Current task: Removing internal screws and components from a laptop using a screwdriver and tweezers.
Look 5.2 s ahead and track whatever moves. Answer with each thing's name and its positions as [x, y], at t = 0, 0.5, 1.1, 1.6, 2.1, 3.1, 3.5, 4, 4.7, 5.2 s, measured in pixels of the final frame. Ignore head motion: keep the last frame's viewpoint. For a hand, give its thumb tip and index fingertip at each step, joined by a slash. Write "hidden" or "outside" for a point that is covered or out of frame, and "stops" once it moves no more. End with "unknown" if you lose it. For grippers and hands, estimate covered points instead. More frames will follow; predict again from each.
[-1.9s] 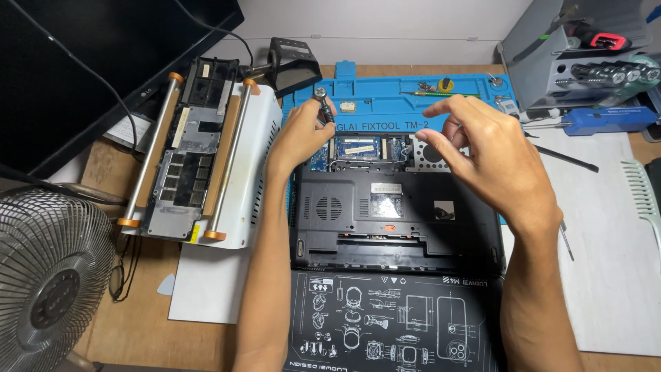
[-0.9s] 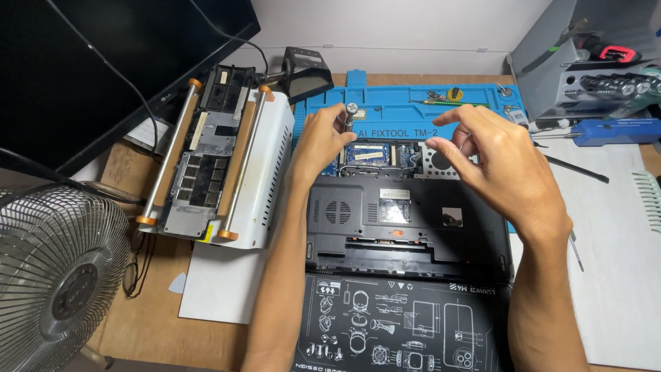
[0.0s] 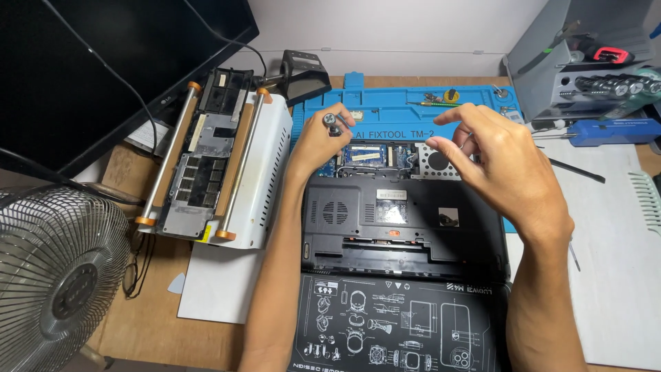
black precision screwdriver with silver cap: [334, 128] [334, 116] [327, 121] [342, 116] [340, 111] [336, 113] [338, 117] [339, 112] [339, 119] [339, 123]
left hand: [347, 133]/[352, 129] [346, 123]/[354, 124] [348, 122]/[326, 124] [354, 128]/[345, 126] [350, 122]/[355, 113] [343, 126]/[355, 114] [353, 128]/[341, 127] [356, 123]/[352, 118] [360, 124]/[355, 114] [325, 126]/[339, 104]
right hand: [433, 143]/[438, 129] [435, 143]/[442, 130] [437, 142]/[442, 130] [438, 143]/[444, 129] [435, 144]/[441, 130] [437, 143]/[444, 131] [394, 158]/[398, 147] [341, 124]/[335, 99] [342, 113]/[337, 106] [339, 113]/[339, 108]

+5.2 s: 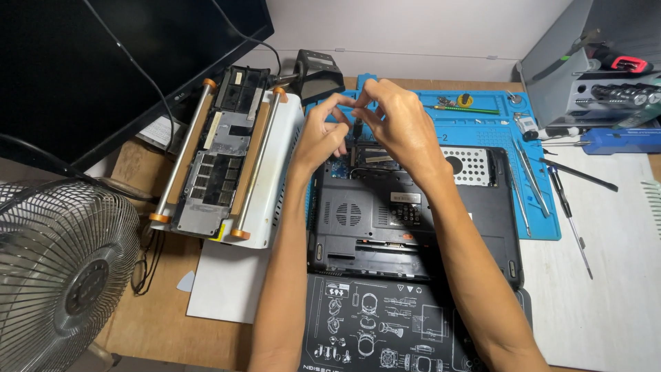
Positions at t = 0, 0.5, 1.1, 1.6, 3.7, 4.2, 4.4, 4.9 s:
black precision screwdriver with silver cap: [358, 125] [358, 126] [359, 127] [360, 127] [355, 113] [360, 113] [357, 112] [343, 100]
left hand: [344, 128]/[358, 106] [334, 131]/[355, 101] [338, 132]/[360, 96] [342, 134]/[364, 97] [361, 121]/[367, 113] [369, 124]/[367, 116] [369, 122]/[360, 117] [356, 103]/[351, 98]

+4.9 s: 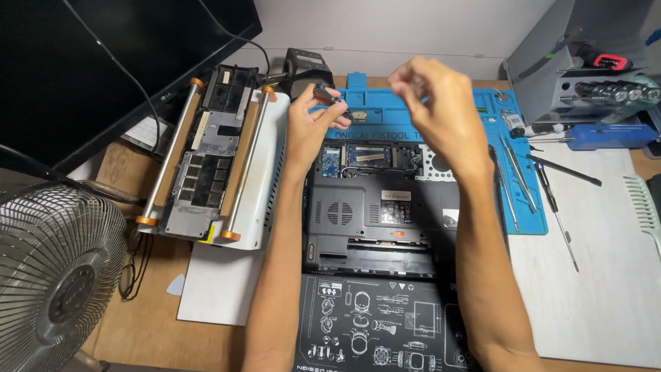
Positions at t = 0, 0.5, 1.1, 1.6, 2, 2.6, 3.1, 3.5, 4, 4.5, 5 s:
black precision screwdriver with silver cap: [332, 100] [331, 101] [336, 102] [339, 105] [339, 105] [330, 104] [329, 105] [330, 106] [333, 109] [344, 111] [347, 111]
left hand: [344, 103]/[339, 99] [343, 102]/[336, 93] [343, 104]/[338, 94] [347, 107]/[341, 96] [346, 107]/[341, 96] [338, 105]/[332, 96] [337, 106]/[332, 97] [338, 107]/[333, 98] [344, 110]/[340, 104] [357, 112]/[354, 109] [361, 111]/[356, 109]
right hand: [396, 81]/[394, 85] [375, 125]/[367, 110] [383, 127]/[376, 113] [376, 127]/[370, 121] [377, 124]/[372, 121] [389, 129]/[377, 120] [398, 142]/[377, 114] [395, 142]/[377, 113] [373, 117]/[364, 110] [356, 131]/[356, 120] [351, 131]/[359, 120]

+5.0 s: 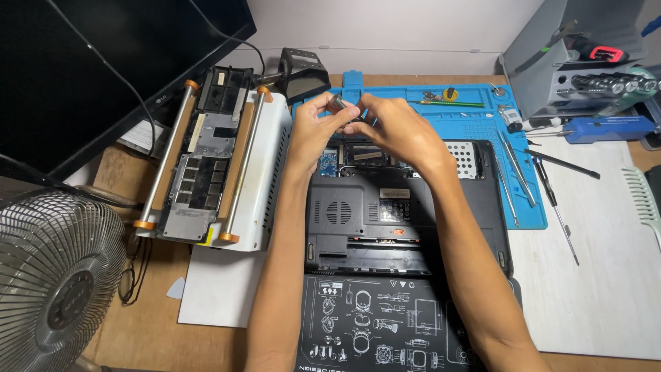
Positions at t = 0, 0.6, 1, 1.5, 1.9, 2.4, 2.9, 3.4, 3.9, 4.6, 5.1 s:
black precision screwdriver with silver cap: [345, 109] [356, 108] [363, 109] [372, 113] [383, 98] [433, 118] [530, 171] [530, 181] [541, 179] [501, 212] [508, 213]
silver metal tweezers: [517, 168] [517, 168] [517, 168] [517, 168] [517, 168] [517, 168] [517, 168] [517, 168] [534, 152] [482, 172] [473, 161]
left hand: [359, 108]/[354, 107] [367, 110]/[362, 108] [363, 108]/[360, 101] [346, 89]/[353, 107] [325, 83]/[338, 107] [338, 86]/[350, 110] [377, 98]/[378, 121] [398, 110]/[395, 131] [416, 126]/[403, 145] [454, 164]/[463, 152] [420, 153]/[429, 157]
right hand: [349, 129]/[356, 118] [358, 127]/[363, 120] [366, 127]/[370, 122] [375, 128]/[375, 124] [380, 111]/[380, 113] [429, 115]/[440, 139] [512, 164]/[529, 169] [516, 174]/[530, 175] [532, 174]/[542, 175] [482, 183]/[491, 181] [491, 182]/[503, 183]

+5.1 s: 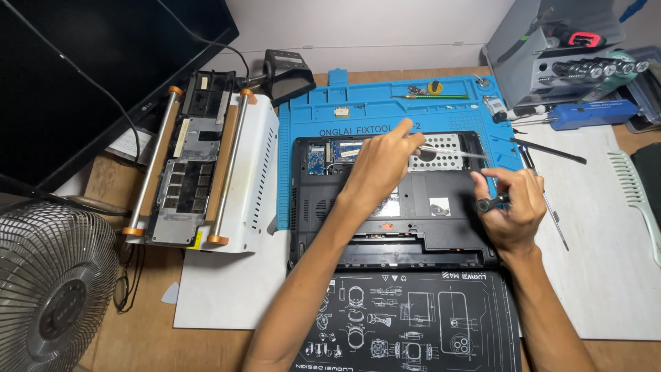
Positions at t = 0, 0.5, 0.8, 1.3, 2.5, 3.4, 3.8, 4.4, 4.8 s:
black precision screwdriver with silver cap: [494, 204] [506, 162] [499, 160] [487, 152] [422, 105] [412, 109] [409, 105] [407, 120] [408, 119]
silver metal tweezers: [449, 153] [387, 76] [373, 79] [363, 101] [376, 121] [370, 117] stops
left hand: [405, 148]/[414, 152] [390, 108]/[394, 106] [386, 107]/[389, 107] [378, 116]/[375, 120] [384, 132]/[387, 123] [383, 131]/[385, 123] [377, 127]/[380, 120] stops
right hand: [475, 173]/[488, 174] [491, 162]/[502, 163] [502, 163]/[496, 174] [493, 162]/[491, 151] [409, 119]/[418, 107] [404, 123]/[412, 101] [402, 119]/[415, 93] [404, 106]/[417, 106] [409, 108]/[416, 104]

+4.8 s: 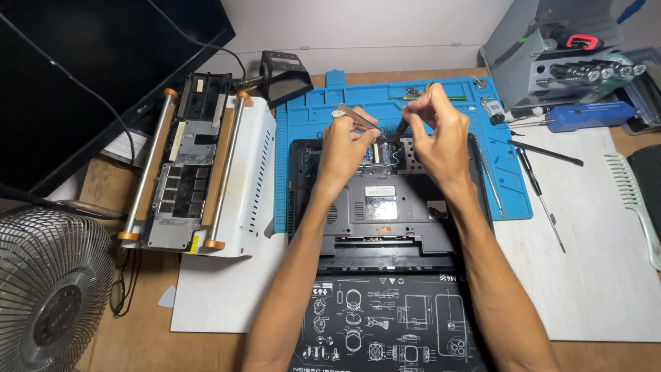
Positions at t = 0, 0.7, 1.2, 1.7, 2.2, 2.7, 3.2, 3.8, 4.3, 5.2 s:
silver metal tweezers: [362, 120] [362, 119] [356, 115] [354, 117] [350, 116] [345, 113] stops
left hand: [375, 132]/[376, 123] [375, 132]/[376, 123] [370, 129]/[372, 121] [367, 129]/[368, 121] [364, 128]/[365, 120] [361, 125]/[362, 117] stops
right hand: [404, 112]/[412, 108] [403, 115]/[411, 116] [404, 116]/[415, 116] [401, 133]/[406, 114] [405, 122]/[407, 113] [400, 127]/[401, 107] [404, 125]/[404, 115] [400, 125]/[404, 112] [402, 131]/[402, 112] [405, 124]/[405, 113]

